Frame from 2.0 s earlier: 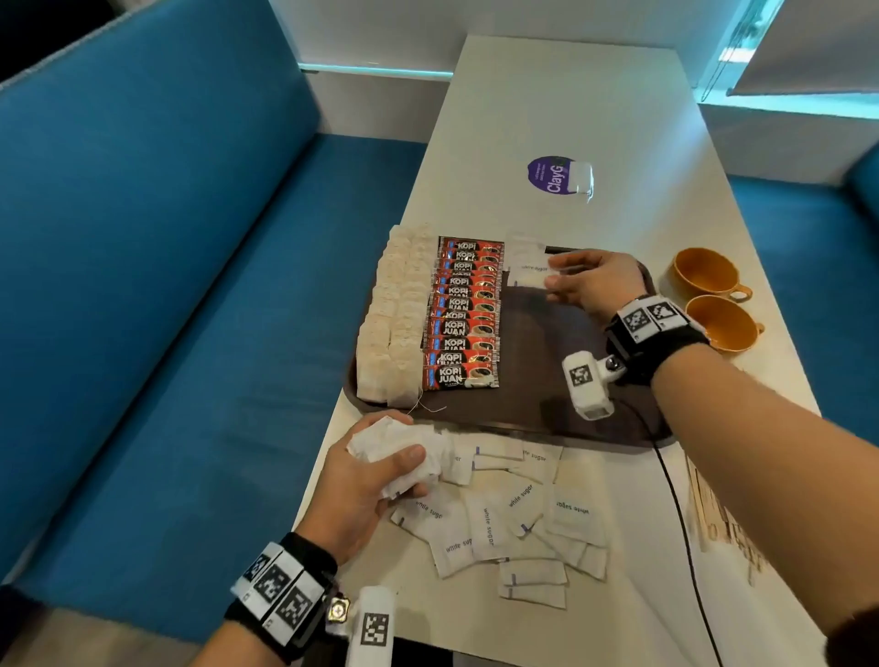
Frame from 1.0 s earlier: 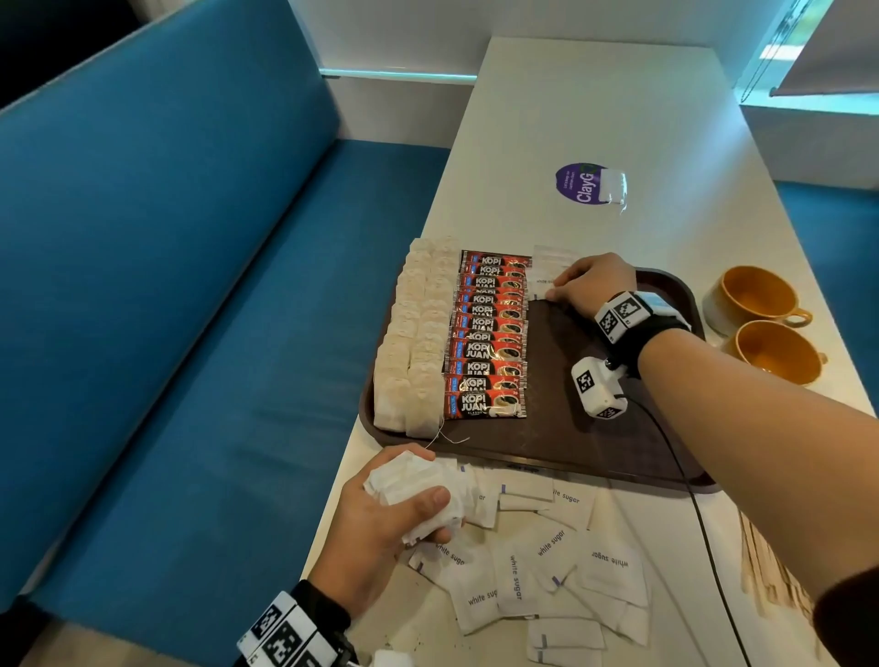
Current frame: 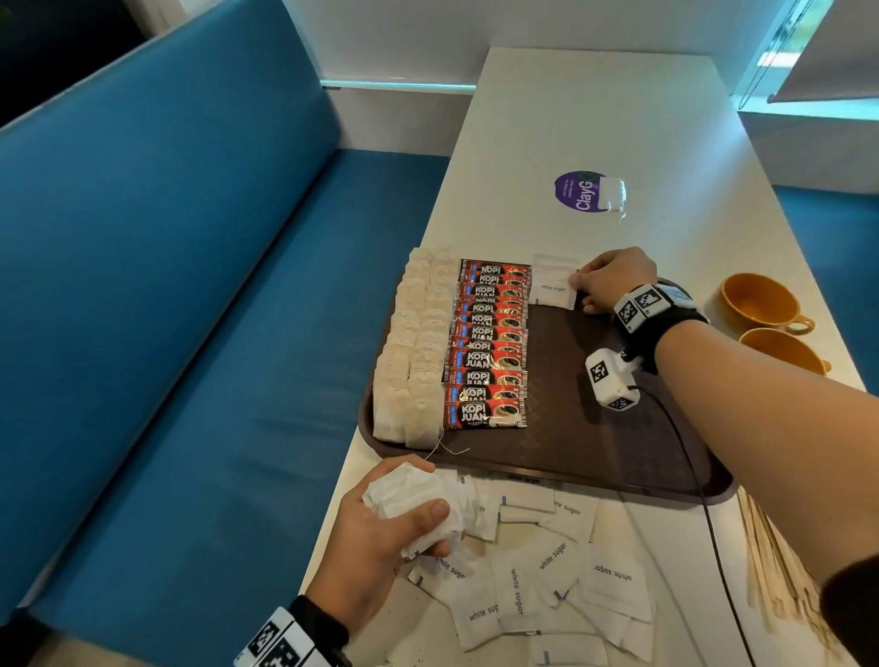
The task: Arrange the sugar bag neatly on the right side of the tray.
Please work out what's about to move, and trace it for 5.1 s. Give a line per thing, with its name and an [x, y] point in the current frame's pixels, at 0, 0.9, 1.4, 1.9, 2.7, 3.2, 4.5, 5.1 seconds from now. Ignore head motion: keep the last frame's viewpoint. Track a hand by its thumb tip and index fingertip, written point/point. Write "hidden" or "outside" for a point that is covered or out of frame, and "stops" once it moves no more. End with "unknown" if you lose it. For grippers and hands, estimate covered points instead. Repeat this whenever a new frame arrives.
bunch of white sugar packets: [412, 503] [406, 509] [421, 575] [409, 565] [407, 554] [404, 558] [412, 543] [415, 541]
white sugar packet: [552, 287] [557, 311] [557, 311] [557, 311] [557, 311] [557, 311] hidden hidden
white sugar packet: hidden hidden [457, 575] [480, 563] [469, 557] [467, 548] [551, 300] [548, 296]
left hand: [450, 519]/[435, 477] [448, 524]/[431, 476] [441, 543]/[458, 526] [466, 603]/[445, 527] [463, 603]/[444, 520] [455, 591]/[438, 512] [446, 571]/[434, 505] [452, 582]/[438, 505]
right hand: [571, 278]/[580, 279] [493, 493]/[500, 480] [477, 584]/[484, 549] [496, 578]/[498, 529] [511, 547]/[495, 550] [496, 584]/[488, 546] [556, 311]/[560, 297] [543, 313]/[556, 302]

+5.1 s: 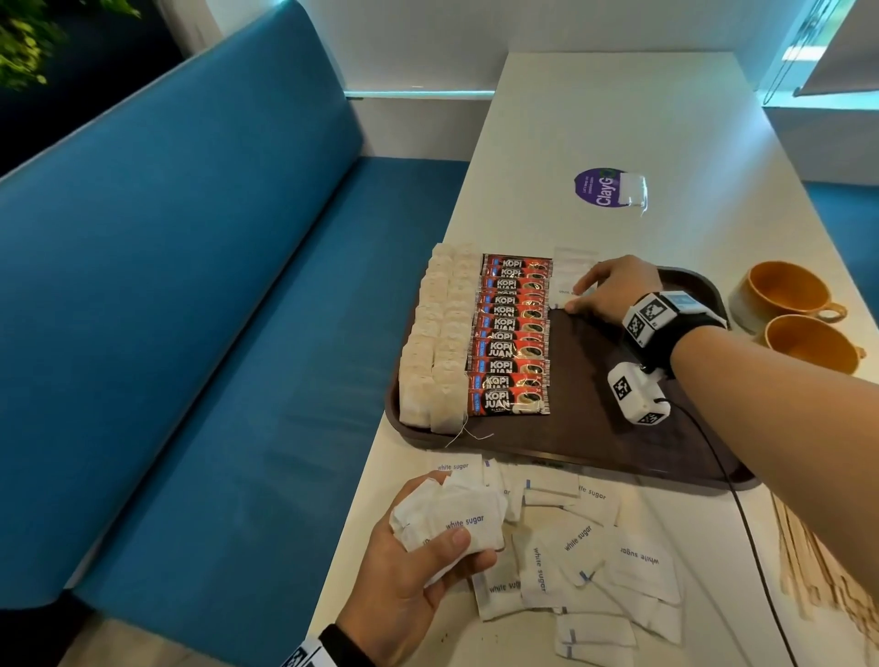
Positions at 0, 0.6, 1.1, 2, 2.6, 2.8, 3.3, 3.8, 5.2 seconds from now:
bunch of white sugar packets: [442, 517] [441, 518] [434, 524] [427, 533] [428, 533] [428, 535] [440, 524] [445, 526] [442, 533]
white sugar packet: [466, 521] [466, 523] [471, 537] [486, 539] [488, 524] [489, 522] [545, 412] [580, 300] [574, 315]
left hand: [480, 554]/[464, 486] [484, 558]/[462, 485] [488, 571]/[467, 494] [460, 555]/[471, 497] [478, 558]/[470, 493] [485, 568]/[473, 496] [480, 560]/[468, 487] [479, 549]/[466, 485] [466, 568]/[473, 501]
right hand: [564, 305]/[578, 294] [565, 299]/[569, 284] [494, 557]/[498, 515] [527, 536]/[540, 506] [515, 547]/[504, 517] [514, 548]/[505, 513] [564, 439]/[567, 411] [589, 314]/[590, 299] [524, 488]/[522, 478]

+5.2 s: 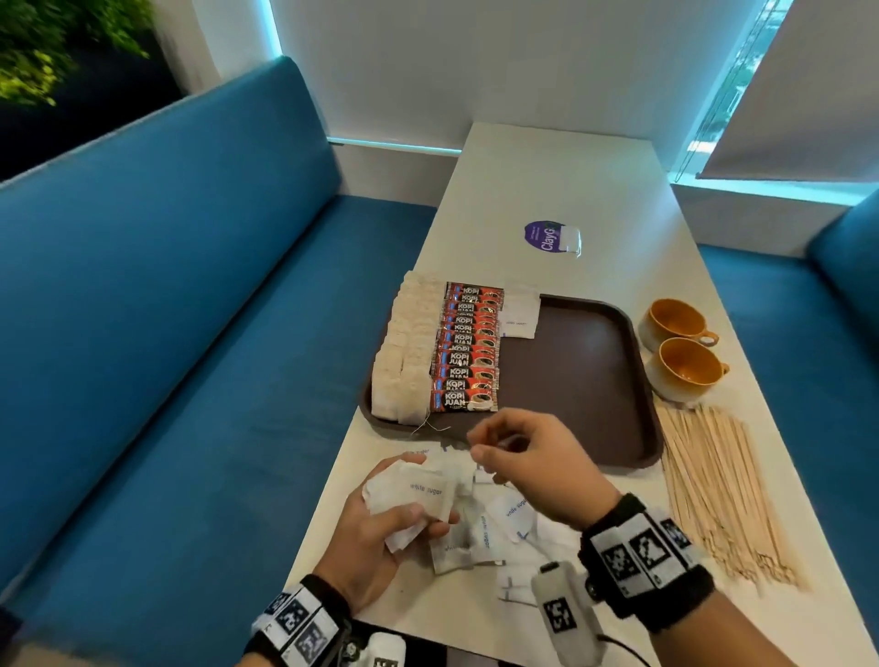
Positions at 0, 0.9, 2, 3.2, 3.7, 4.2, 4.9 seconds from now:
white sugar packet: [427, 491] [439, 485] [442, 499] [453, 491] [532, 333] [519, 333] [517, 335]
left hand: [425, 521]/[432, 471] [434, 516]/[428, 468] [440, 515]/[434, 469] [425, 480]/[427, 465] [433, 505]/[424, 459] stops
right hand: [473, 454]/[472, 446] [458, 494]/[469, 489] [464, 492]/[462, 479] [470, 505]/[462, 483] [543, 347]/[546, 336] [524, 340]/[527, 331] [529, 323]/[534, 321]

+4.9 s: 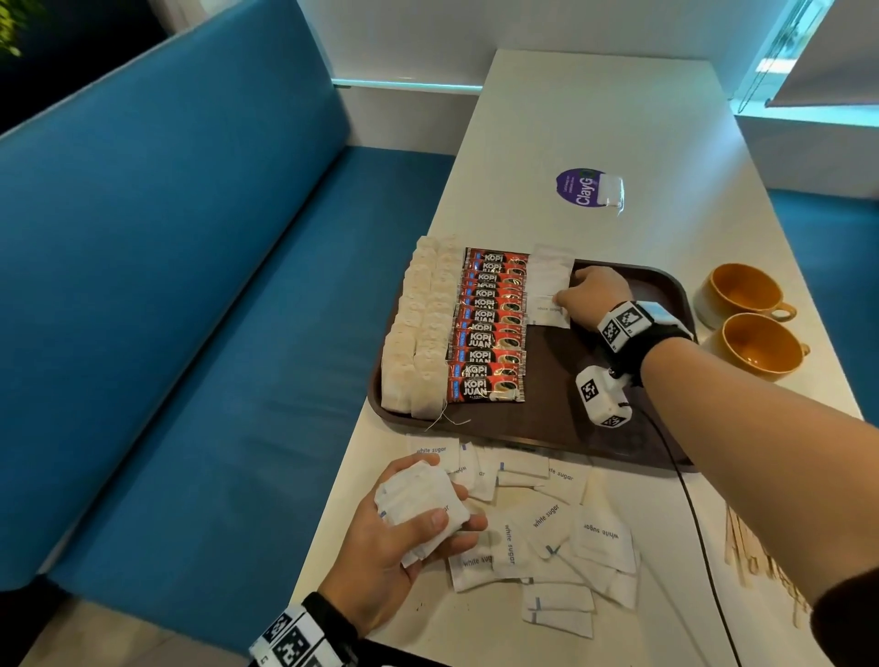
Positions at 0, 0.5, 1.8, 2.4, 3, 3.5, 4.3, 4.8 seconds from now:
white sugar packet: [548, 309] [548, 310] [548, 331] [548, 331] [548, 331] [548, 331] [548, 331] hidden
white sugar packet: hidden hidden [497, 489] [456, 532] [468, 524] [471, 522] [528, 413] [546, 318]
left hand: [456, 528]/[444, 464] [455, 526]/[442, 464] [435, 499]/[443, 471] [440, 533]/[448, 467] [459, 543]/[452, 486] [456, 538]/[446, 484] [443, 528]/[448, 469] [442, 521]/[445, 467]
right hand: [562, 296]/[568, 293] [560, 290]/[577, 290] [512, 488]/[528, 492] [452, 522]/[440, 519] [485, 516]/[496, 501] [491, 538]/[483, 496] [549, 429]/[551, 410] [558, 331]/[562, 320]

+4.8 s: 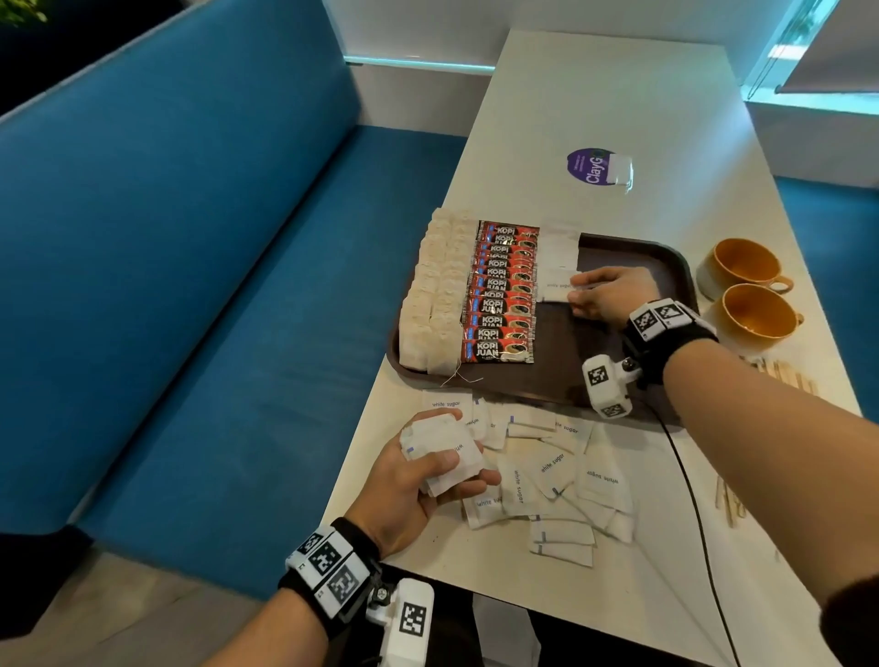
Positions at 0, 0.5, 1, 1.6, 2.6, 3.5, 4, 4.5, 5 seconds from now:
white sugar packet: hidden hidden [474, 444] [484, 439] [485, 451] [543, 388] [561, 294] [556, 299] [560, 306]
left hand: [460, 459]/[460, 416] [457, 460]/[459, 414] [471, 472]/[464, 420] [422, 416]/[468, 425] [472, 471]/[464, 418] [458, 478]/[467, 424] [464, 467]/[464, 417] [467, 467]/[463, 417] [471, 470]/[464, 419]
right hand: [567, 299]/[571, 288] [565, 295]/[571, 289] [502, 445]/[503, 427] [512, 445]/[504, 430] [504, 473]/[500, 425] [562, 407]/[560, 386] [575, 310]/[577, 295] [562, 311]/[565, 299] [514, 378]/[512, 377]

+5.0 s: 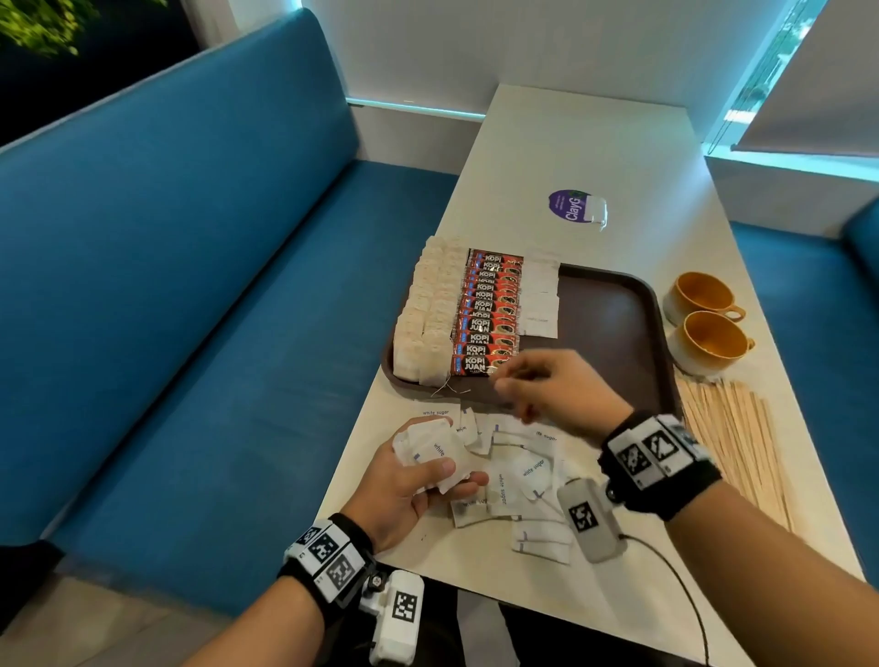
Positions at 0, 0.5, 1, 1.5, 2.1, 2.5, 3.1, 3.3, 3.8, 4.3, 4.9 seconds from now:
white sugar packet: hidden [478, 434] [474, 456] [475, 458] [478, 458] [545, 340] stops
white sugar packet: hidden hidden hidden hidden hidden hidden hidden hidden [456, 449] [464, 461] [473, 461]
left hand: [459, 468]/[453, 424] [451, 437]/[452, 423] [465, 478]/[458, 431] [458, 472]/[455, 431] [456, 447]/[456, 431] [444, 470]/[450, 427] [443, 471]/[449, 426] [443, 471]/[451, 428] [460, 471]/[456, 424] [462, 459]/[463, 435] [465, 480]/[458, 437]
right hand: [499, 385]/[497, 384] [494, 453]/[500, 451] [491, 454]/[509, 446] [493, 474]/[490, 450] [495, 474]/[488, 447] [562, 354]/[563, 339] [548, 340]/[550, 333] [550, 330]/[552, 327] [482, 440]/[483, 431] [482, 459]/[485, 467] [499, 472]/[491, 452]

